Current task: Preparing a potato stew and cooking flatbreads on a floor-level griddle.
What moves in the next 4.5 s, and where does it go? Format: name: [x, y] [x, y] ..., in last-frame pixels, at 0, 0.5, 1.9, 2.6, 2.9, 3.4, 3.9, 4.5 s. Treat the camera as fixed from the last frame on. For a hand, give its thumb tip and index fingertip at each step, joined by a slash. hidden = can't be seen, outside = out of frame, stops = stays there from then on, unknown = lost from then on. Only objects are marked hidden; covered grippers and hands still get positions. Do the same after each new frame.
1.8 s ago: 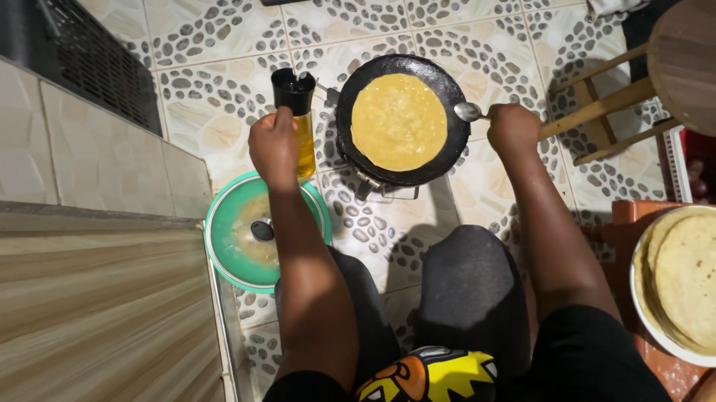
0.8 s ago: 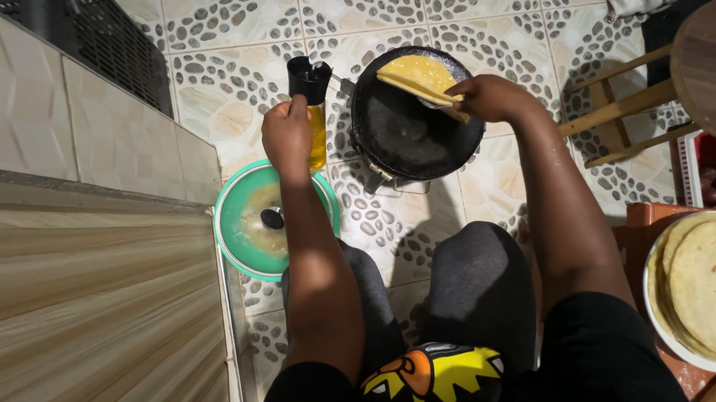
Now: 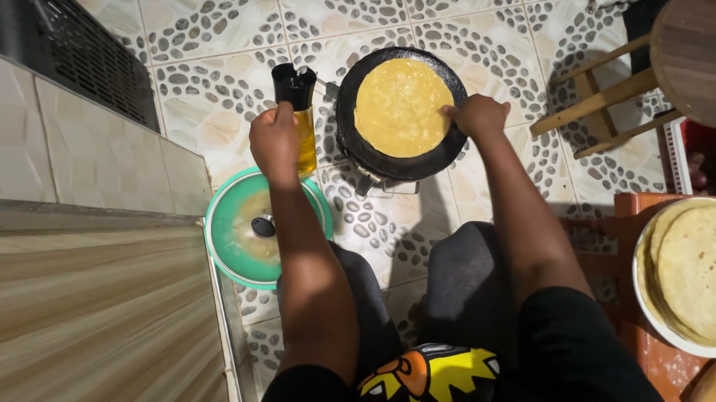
oil bottle with black top: [298, 118] [293, 118] [300, 120] [301, 118] [303, 120] [304, 119] [303, 121] [310, 110]
metal spoon: hidden hidden [482, 132] [480, 121] [470, 131] [470, 136] [471, 142] [471, 148]
browned flatbreads stacked together: [403, 107] [423, 28] [414, 111] [414, 111] [414, 111] [414, 111] [418, 126] [418, 126]
right hand: [448, 112]/[464, 116] [456, 34]/[485, 39] [492, 146]/[496, 148] [506, 119]/[513, 125] [479, 122]/[497, 131] [453, 115]/[481, 133] [476, 140]/[494, 148] [499, 149]/[499, 153]

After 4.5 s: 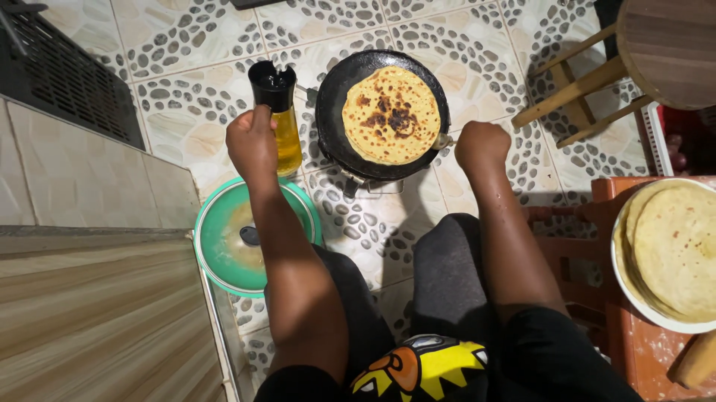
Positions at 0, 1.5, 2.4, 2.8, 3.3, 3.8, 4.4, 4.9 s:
oil bottle with black top: [279, 116] [266, 121] [244, 122] [247, 123] [248, 125] [245, 131] [249, 125] [246, 126]
metal spoon: [447, 142] hidden [370, 122] [363, 128] [356, 121] [339, 106] [345, 102] [356, 92]
pale flatbread: [677, 250] outside [389, 99] [389, 107] [384, 114] [373, 118] [382, 114] [381, 119]
left hand: [264, 112]/[274, 131] [250, 107]/[261, 123] [233, 120]/[246, 134] stops
right hand: [474, 141]/[475, 145] outside [387, 127]/[384, 121] [376, 137]/[375, 131] [379, 117]/[361, 104] [363, 107]/[353, 100] [363, 107]/[353, 98] [372, 112]/[370, 85]

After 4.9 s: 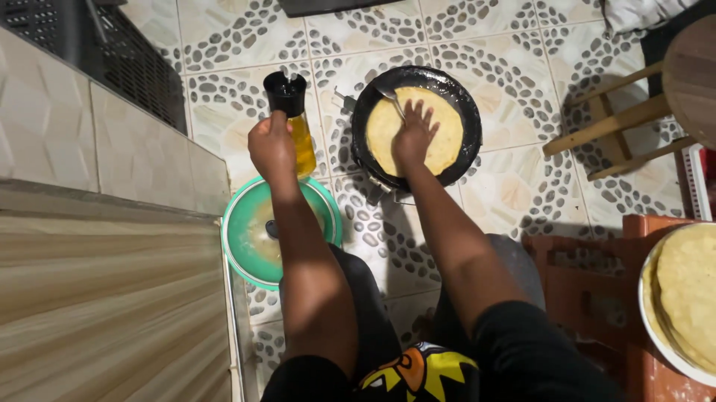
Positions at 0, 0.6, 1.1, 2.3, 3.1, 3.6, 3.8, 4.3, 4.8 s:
oil bottle with black top: [292, 123] [293, 117] [312, 111] [339, 117] [330, 115] [324, 114] [320, 113] [351, 121] [370, 110]
metal spoon: [395, 103] [388, 100] [463, 93] [445, 178] [436, 144] [430, 121] [430, 126] [439, 171] [478, 157]
pale flatbread: [415, 132] [417, 123] [417, 124] [417, 124] [421, 118] [416, 97] [417, 99] [410, 119] [410, 119]
left hand: [283, 116]/[292, 130] [285, 115]/[294, 128] [302, 107]/[309, 122] [328, 109]/[334, 126] [321, 112]/[328, 125] [317, 109]/[323, 124] [314, 108]/[321, 124] [355, 104]/[356, 125] [417, 91]/[392, 98]
right hand: [408, 124]/[409, 98] [403, 118]/[400, 96] [464, 114]/[461, 107] [459, 177]/[455, 184] [433, 162]/[431, 157] [455, 117]/[439, 117] [455, 129]/[437, 125] [455, 182]/[447, 179] [488, 172]/[477, 160]

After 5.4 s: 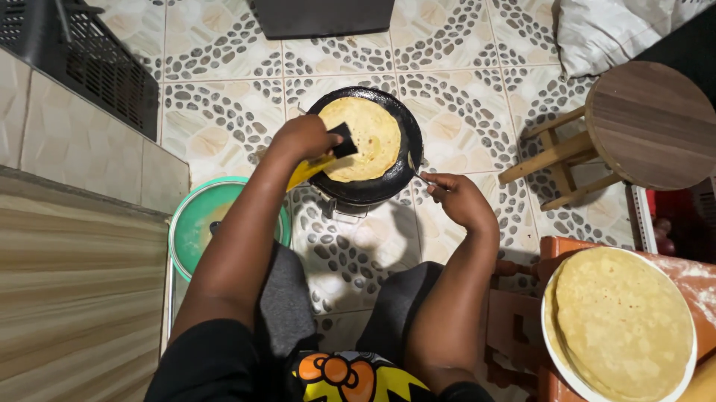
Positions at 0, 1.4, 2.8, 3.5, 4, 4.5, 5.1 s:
oil bottle with black top: [318, 160] [269, 129] [252, 121] [257, 121] [258, 119] [253, 119] [247, 121]
metal spoon: [418, 174] [339, 150] [339, 125] [322, 144] [374, 161] [398, 143] [385, 114]
left hand: [343, 139]/[324, 150] [249, 123]/[261, 144] [235, 117]/[250, 137] [238, 117]/[254, 137] [240, 116]/[254, 135] [236, 118]/[249, 136] [229, 119]/[244, 137]
right hand: [428, 190]/[420, 177] [359, 154]/[357, 153] [352, 136]/[349, 133] [345, 152]/[340, 149] [388, 172]/[386, 169] [410, 154]/[410, 153] [391, 128]/[392, 125]

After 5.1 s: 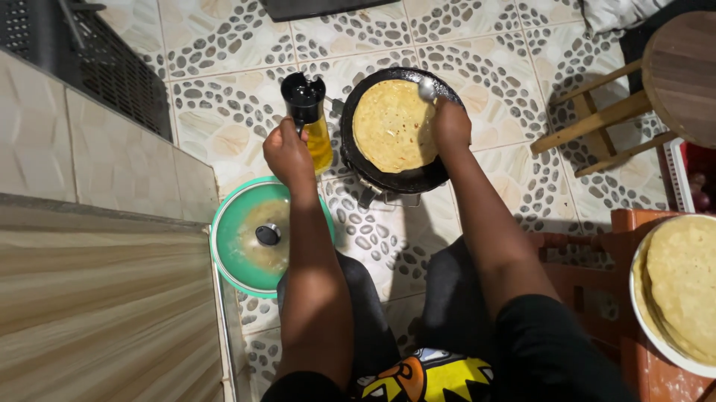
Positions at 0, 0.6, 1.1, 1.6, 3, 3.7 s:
metal spoon: [431, 96] [387, 96] [412, 146] [431, 119] [440, 145] [430, 108]
right hand: [440, 111]/[438, 107] [402, 110]/[397, 107] [431, 152]/[428, 149] [443, 131]/[439, 128] [454, 152]/[450, 149] [445, 127]/[437, 118]

